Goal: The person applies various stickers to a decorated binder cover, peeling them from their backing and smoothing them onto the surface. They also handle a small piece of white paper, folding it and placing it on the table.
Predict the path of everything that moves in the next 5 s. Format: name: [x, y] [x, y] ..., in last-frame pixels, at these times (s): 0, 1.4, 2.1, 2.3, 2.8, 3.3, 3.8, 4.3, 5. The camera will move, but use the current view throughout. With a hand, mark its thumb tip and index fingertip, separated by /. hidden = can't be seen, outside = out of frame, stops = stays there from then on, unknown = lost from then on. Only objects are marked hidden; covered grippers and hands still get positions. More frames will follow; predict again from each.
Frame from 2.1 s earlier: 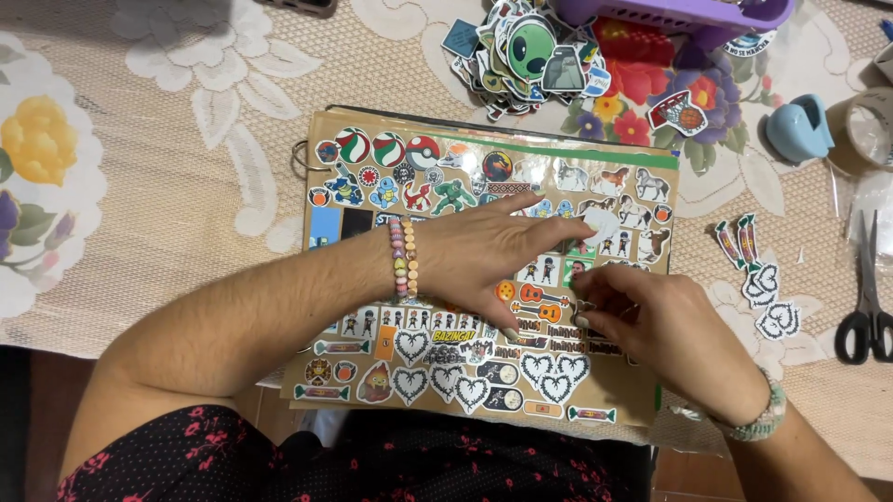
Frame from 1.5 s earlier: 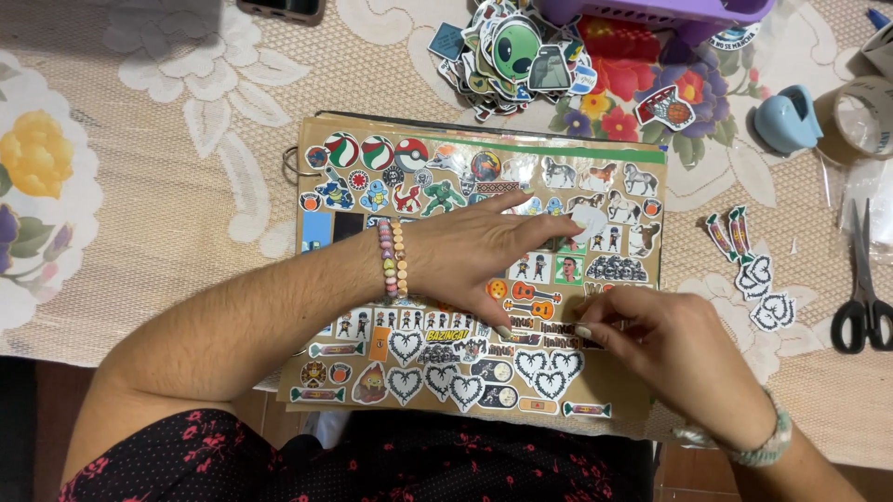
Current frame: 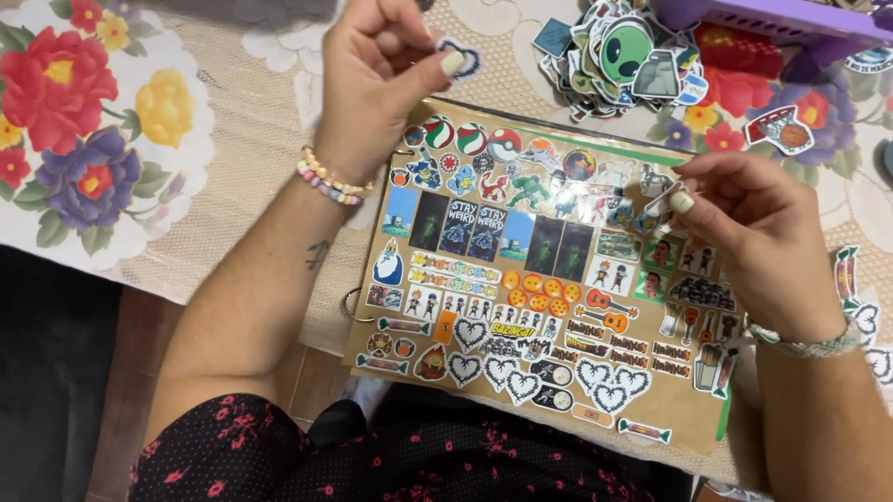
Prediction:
black and white heart sticker: [459, 59] [484, 84] [475, 80] [468, 77] [470, 84] [568, 154] [592, 163] [592, 165] [628, 175]
small white utensil sticker: [661, 202] [530, 287] [722, 271] [671, 289] [660, 292] [623, 274] [552, 221] [561, 212] hidden
left hand: [460, 60]/[428, 35] [473, 98]/[479, 93] [471, 87]/[472, 89] [467, 86]/[465, 79] [468, 95]/[463, 85] [550, 188]/[573, 155] [533, 199]/[586, 170] [554, 201]/[578, 170] [524, 318]/[610, 193]
right hand: [675, 205]/[680, 175] [547, 291]/[541, 281] [748, 270]/[747, 259] [688, 288]/[673, 267] [673, 286]/[656, 278] [626, 287]/[628, 274] [568, 220]/[564, 227] [569, 218]/[572, 224] [597, 308]/[603, 304]

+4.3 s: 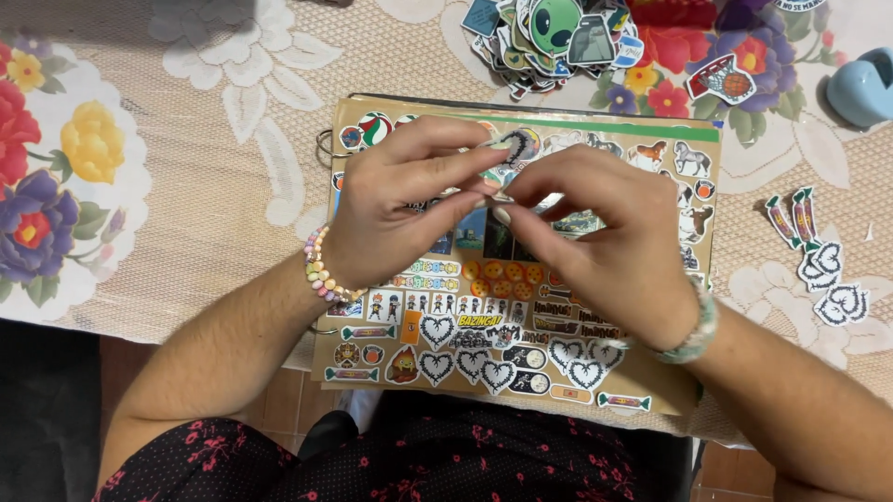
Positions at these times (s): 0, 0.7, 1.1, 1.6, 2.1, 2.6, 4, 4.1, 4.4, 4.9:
black and white heart sticker: [518, 145] [569, 149] stops
left hand: [488, 187]/[503, 153] [491, 308]/[548, 171] stops
right hand: [502, 203]/[506, 208] [562, 287]/[567, 282] [557, 286]/[578, 283] [577, 276]/[581, 280] [573, 281]/[585, 277] [570, 262]/[570, 272] [593, 297]/[603, 297] [589, 292]/[585, 293] [579, 285]/[577, 278] [577, 277]/[595, 264]

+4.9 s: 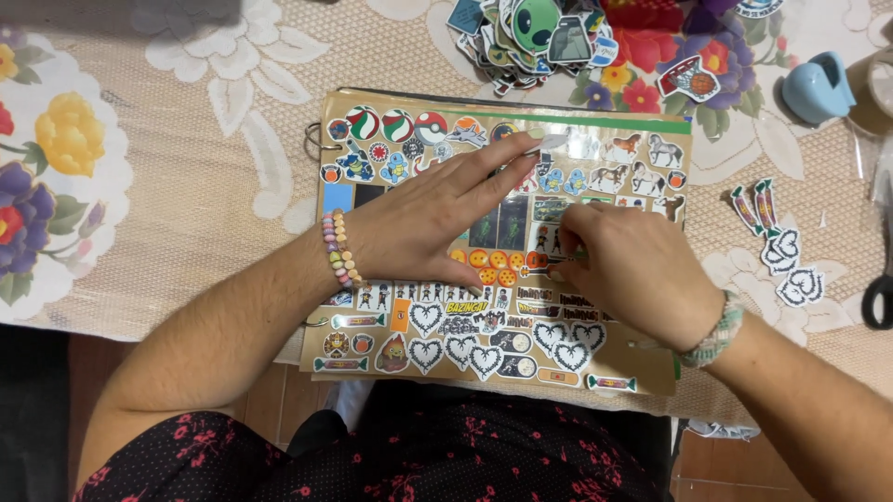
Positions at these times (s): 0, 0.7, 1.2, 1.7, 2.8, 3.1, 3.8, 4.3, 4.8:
black and white heart sticker: [550, 141] [532, 96] [526, 87] stops
small white utensil sticker: hidden [522, 191] [580, 266] stops
small white and brown utensil sticker: hidden hidden hidden hidden [616, 274] [615, 271] [615, 270] [595, 267] [591, 269]
left hand: [475, 294]/[533, 160] [391, 178]/[509, 120] [409, 169]/[504, 107] [413, 160]/[499, 102] [409, 168]/[498, 104] [416, 165]/[498, 102] stops
right hand: [560, 265]/[577, 252] [533, 190]/[526, 187] [602, 267]/[575, 260] [587, 266]/[578, 259] [617, 252]/[626, 237] [613, 280]/[614, 248] [634, 276]/[628, 277] [607, 267]/[609, 274] [598, 272]/[597, 270]

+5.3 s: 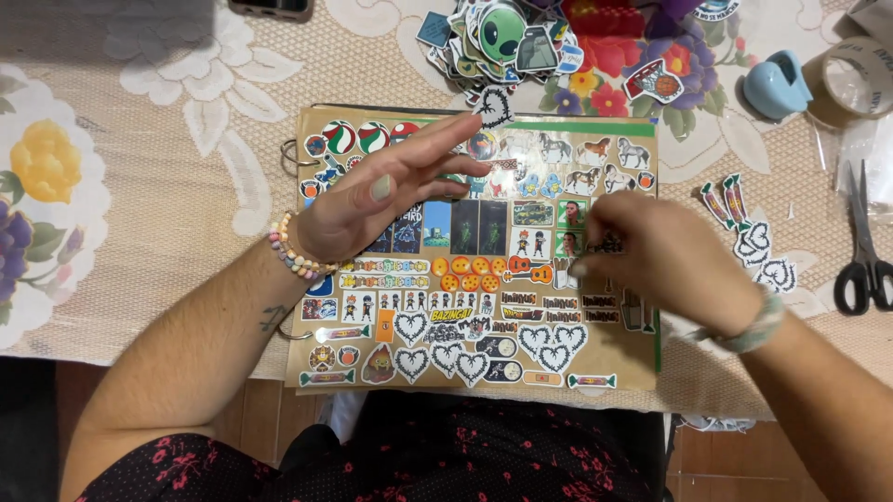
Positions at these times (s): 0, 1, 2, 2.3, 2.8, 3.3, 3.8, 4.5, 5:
black and white heart sticker: [493, 106] [489, 101] [486, 100] [484, 102] [502, 138] [485, 101] stops
small orange spatula sticker: hidden [608, 273] [556, 295] [534, 278] [461, 239] [449, 215] [487, 242] [512, 284] [513, 285]
left hand: [391, 188]/[474, 123] [389, 185]/[472, 119] [387, 182]/[473, 120] [389, 185]/[474, 121] [470, 248]/[492, 154] [455, 212]/[469, 120] [458, 210]/[464, 119] [450, 201]/[465, 123] [447, 202]/[464, 125]
right hand: [577, 268]/[602, 258] [622, 267]/[616, 267] [581, 299]/[578, 288] [562, 289]/[559, 266] [485, 253]/[511, 200] [465, 233]/[496, 186] [510, 258]/[497, 252] [531, 286]/[563, 311] [529, 288]/[542, 304]

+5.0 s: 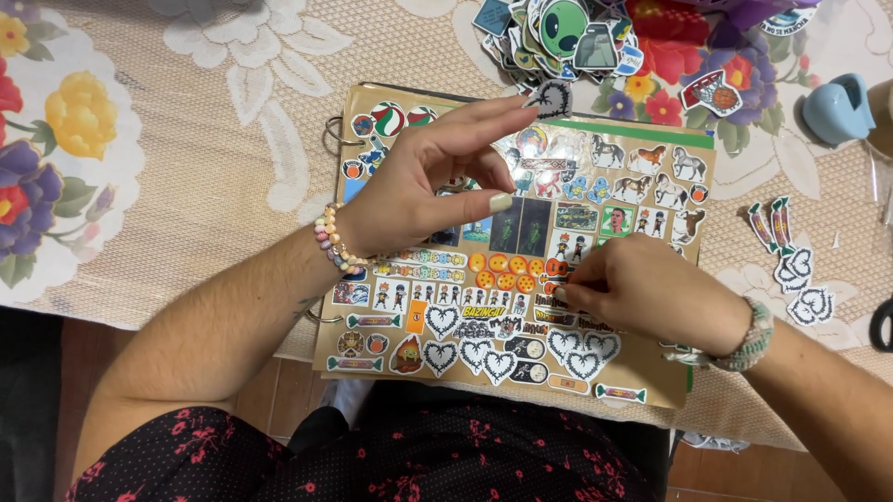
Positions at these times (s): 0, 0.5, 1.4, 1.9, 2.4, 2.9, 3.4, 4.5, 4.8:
small orange spatula sticker: hidden hidden [662, 289] [664, 287] [666, 289] [598, 304] [617, 293] [578, 226] [631, 289]
right hand: [562, 293]/[573, 311] [552, 287]/[617, 304] [661, 304]/[668, 283] [670, 292]/[668, 290] [689, 298]/[683, 291] [617, 310]/[604, 304] [632, 303]/[631, 278] [584, 226]/[581, 207] [632, 312]/[634, 295]

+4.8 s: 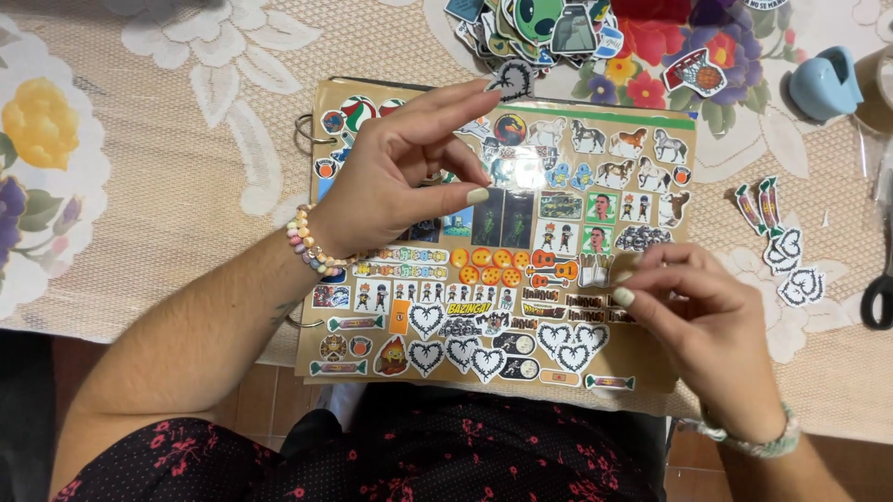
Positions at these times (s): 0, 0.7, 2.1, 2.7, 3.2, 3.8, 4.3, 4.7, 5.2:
black and white heart sticker: [512, 78] [514, 80] [526, 104] [551, 218] [668, 232] [637, 256] [630, 258] [644, 264] [644, 264]
small orange spatula sticker: [619, 279] [583, 293] stops
left hand: [483, 197]/[492, 101] [485, 197]/[493, 102] [481, 203]/[506, 123] [491, 235]/[504, 194] [587, 234]/[637, 166] [558, 301]/[595, 261] [560, 299]/[596, 262] [581, 339]/[619, 261] [653, 192]/[627, 193]
right hand: [621, 302]/[623, 285] [598, 295]/[600, 291] [617, 276]/[673, 262] [654, 228]/[661, 234] [662, 239]/[667, 220] [631, 262]/[637, 257] [628, 263]/[663, 255] [692, 248]/[726, 253] [877, 278]/outside

